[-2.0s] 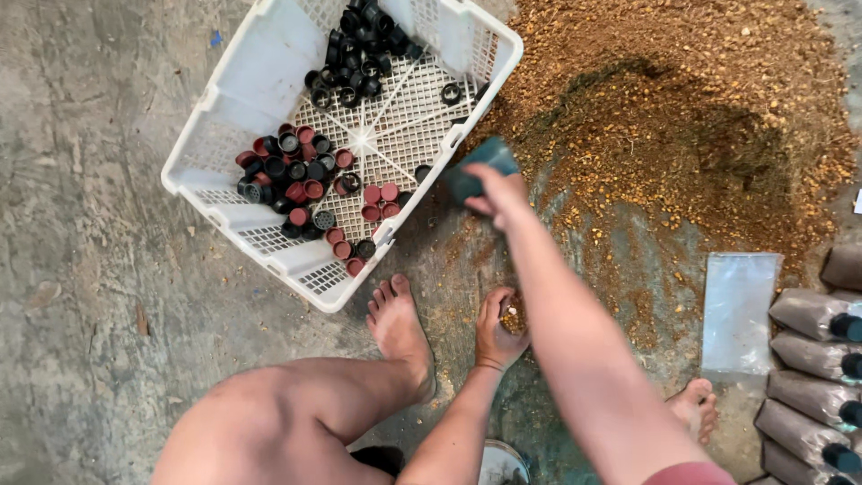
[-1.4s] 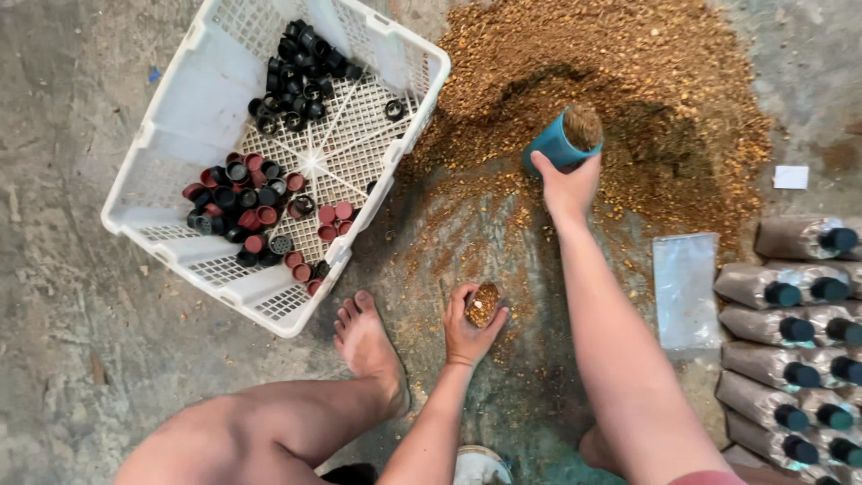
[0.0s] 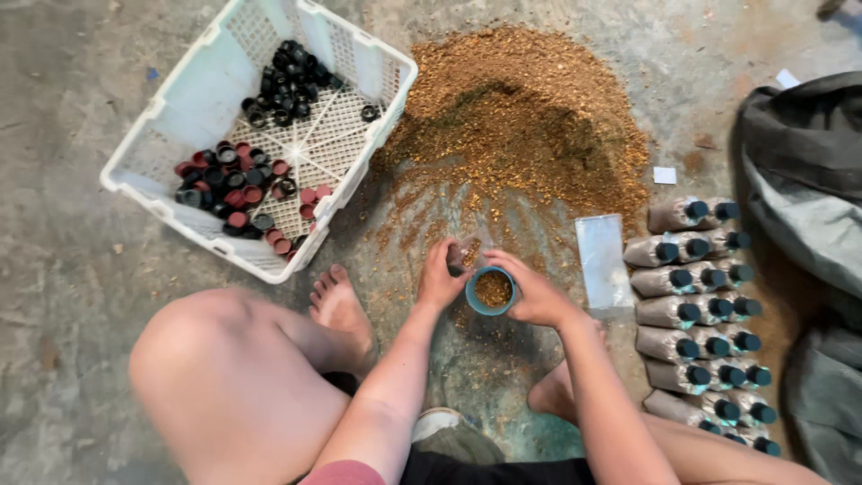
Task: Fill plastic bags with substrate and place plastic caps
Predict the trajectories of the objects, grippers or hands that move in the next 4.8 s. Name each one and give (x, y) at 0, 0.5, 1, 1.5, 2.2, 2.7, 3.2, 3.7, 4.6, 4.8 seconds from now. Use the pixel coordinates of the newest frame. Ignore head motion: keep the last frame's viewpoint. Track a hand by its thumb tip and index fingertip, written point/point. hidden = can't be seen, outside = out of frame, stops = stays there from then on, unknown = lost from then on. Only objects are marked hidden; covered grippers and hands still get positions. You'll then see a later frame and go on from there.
teal plastic cup: (490, 290) (482, 290) (531, 263) (523, 252) (507, 246) (510, 238) (532, 238) (530, 216) stops
plastic bag of substrate: (465, 256) (473, 250) (474, 253) (480, 250) (475, 250) (472, 247) (464, 244) (476, 242) (487, 254) (485, 255)
left hand: (469, 276)/(455, 241) (477, 247)/(473, 243) (480, 247)/(476, 247) (482, 246)/(480, 245) (481, 242)/(480, 242) (472, 238)/(471, 237) (459, 237)/(458, 235) (468, 234)/(464, 234) (476, 246)/(473, 247) (472, 243)/(469, 242)
right hand: (510, 313)/(485, 266) (503, 316)/(482, 271) (530, 298)/(541, 246) (531, 282)/(526, 234) (529, 266)/(511, 229) (524, 261)/(508, 220) (520, 247)/(551, 222) (487, 257)/(492, 252) (502, 266)/(504, 260) (503, 264)/(505, 259)

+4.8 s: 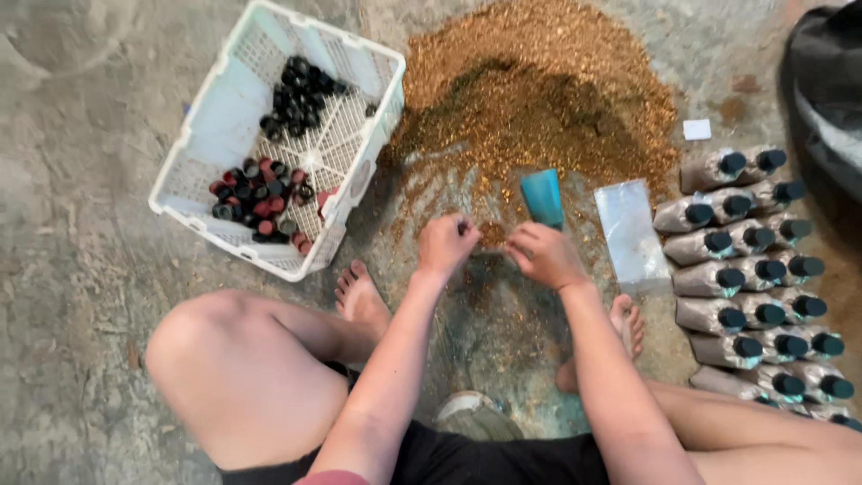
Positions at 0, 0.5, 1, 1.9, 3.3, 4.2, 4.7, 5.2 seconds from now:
plastic bag of substrate: (489, 242) (500, 240) (484, 242) (482, 247) (485, 242) (478, 245) (504, 230) (488, 248)
left hand: (476, 232)/(473, 231) (493, 247)/(498, 226) (489, 236)/(501, 218) (487, 239)/(492, 240) (478, 243)/(477, 244) (490, 233)/(481, 236) (511, 218)/(505, 220) (497, 240)/(495, 233)
right hand: (507, 250)/(509, 245) (492, 256)/(505, 218) (471, 253)/(473, 211) (466, 246)/(460, 234) (467, 241)/(472, 233) (471, 231)/(468, 233) (486, 206)/(487, 212) (482, 249)/(473, 231)

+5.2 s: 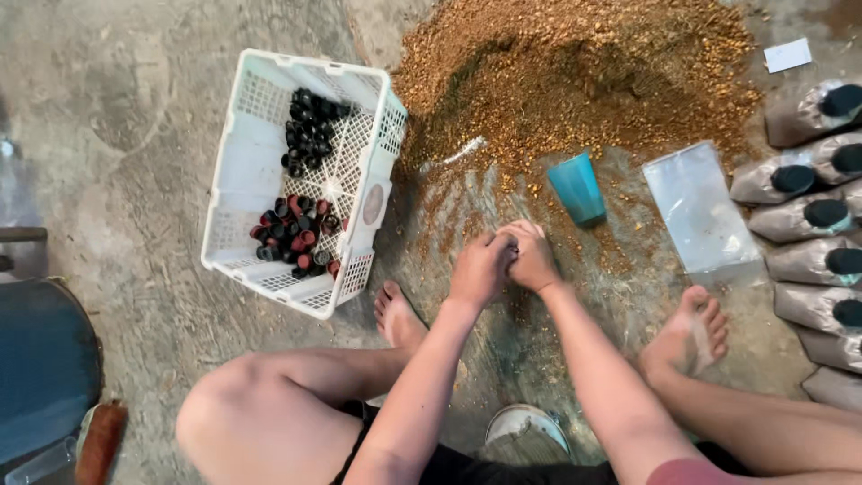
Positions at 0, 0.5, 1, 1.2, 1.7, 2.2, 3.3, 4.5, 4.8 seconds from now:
plastic bag of substrate: (509, 261) (514, 254) (518, 248) (521, 253) (520, 249) (524, 240) (458, 306) (382, 209) (406, 224)
left hand: (513, 255)/(510, 248) (514, 249)/(519, 251) (498, 239)/(495, 235) (538, 257)/(524, 229) (517, 237)/(517, 239) (509, 253)/(509, 239) (473, 277)/(490, 272) (389, 198)/(397, 183) (401, 220)/(409, 213)
right hand: (508, 258)/(494, 240) (501, 244)/(495, 244) (510, 222)/(518, 235) (525, 269)/(520, 229) (496, 226)/(497, 224) (518, 214)/(518, 224) (384, 259)/(399, 228) (326, 193)/(344, 162) (306, 157)/(311, 144)

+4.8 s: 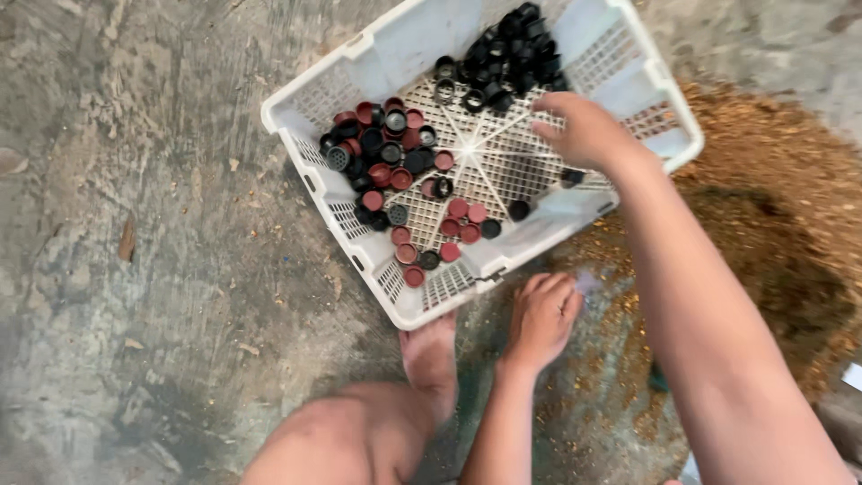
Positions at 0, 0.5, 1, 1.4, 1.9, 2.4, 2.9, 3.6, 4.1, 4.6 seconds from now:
plastic bag of substrate: (571, 296) (591, 295) (756, 453) outside outside outside outside outside (713, 474) (538, 341)
black plastic neck ring: hidden (574, 115) outside outside outside outside outside outside (735, 482) (538, 324)
left hand: (576, 292)/(579, 285) (601, 289)/(600, 277) (773, 454)/(774, 440) outside outside outside outside outside outside/(754, 459) (589, 349)/(555, 301)
right hand: (531, 123)/(532, 104) (559, 132)/(599, 136) outside outside outside outside outside outside/(838, 474) (753, 388)/(774, 377) (582, 217)/(571, 213)

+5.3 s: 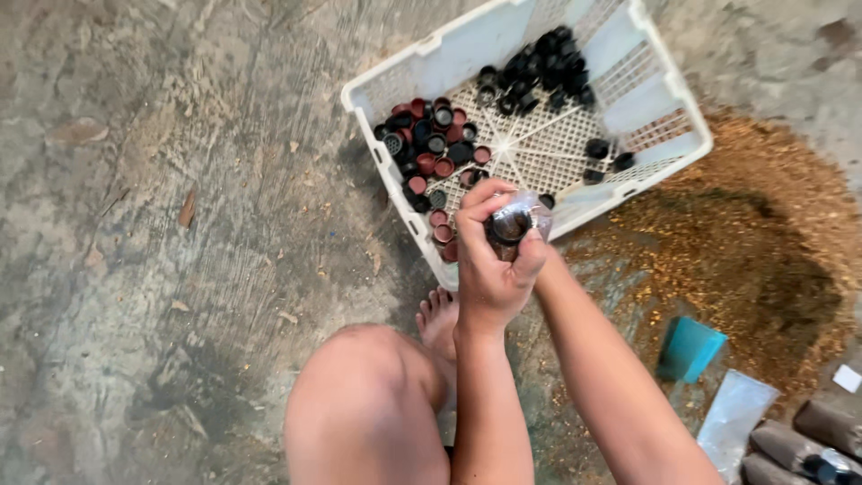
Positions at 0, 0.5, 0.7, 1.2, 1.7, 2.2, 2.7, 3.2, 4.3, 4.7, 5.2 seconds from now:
plastic bag of substrate: (512, 237) (768, 402) outside outside outside outside outside outside outside outside outside
black plastic neck ring: (510, 225) (803, 416) outside outside hidden hidden hidden hidden hidden hidden hidden
black plastic cap: hidden (848, 388) outside outside outside outside outside outside outside outside outside
left hand: (535, 229)/(507, 202) (819, 458)/(802, 388) outside outside outside outside outside outside outside outside outside
right hand: (501, 206)/(503, 172) outside outside outside outside outside outside outside outside outside outside

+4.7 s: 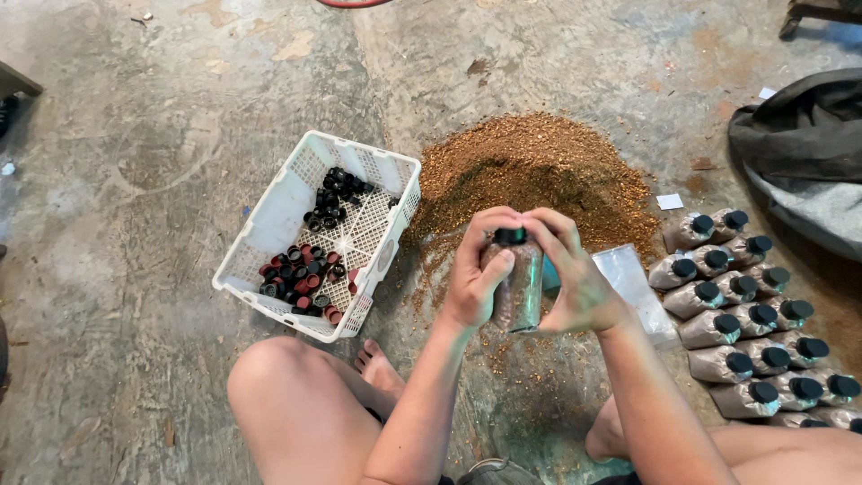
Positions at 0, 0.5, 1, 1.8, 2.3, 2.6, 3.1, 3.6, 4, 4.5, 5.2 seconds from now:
plastic bag of substrate: (516, 283) (511, 276) (589, 242) (680, 218) (679, 207) (659, 237) stops
black plastic cap: (509, 236) (515, 234) (599, 214) (688, 204) (690, 195) (664, 231) (670, 235) (675, 239) stops
empty clear plastic bag: (633, 291) (633, 291) (633, 291) (633, 291) (633, 291) (633, 291) (633, 291) (633, 291) (617, 290) (638, 300) (651, 290)
left hand: (510, 255)/(519, 227) (527, 289)/(512, 220) (606, 261)/(587, 205) (646, 287)/(641, 259) (654, 278)/(645, 238) (638, 274)/(627, 235) (636, 265)/(628, 252) (550, 240)/(547, 239) (627, 326)/(624, 303) (630, 336)/(626, 312) (637, 320)/(633, 299)
right hand: (509, 339)/(523, 220) (513, 327)/(521, 224) (590, 249)/(572, 196) (671, 221)/(672, 196) (673, 208)/(675, 190) (654, 243)/(662, 223) (657, 252)/(658, 225) (603, 307)/(630, 289) (610, 339)/(643, 318) (657, 363)/(668, 360) (693, 338)/(699, 332)

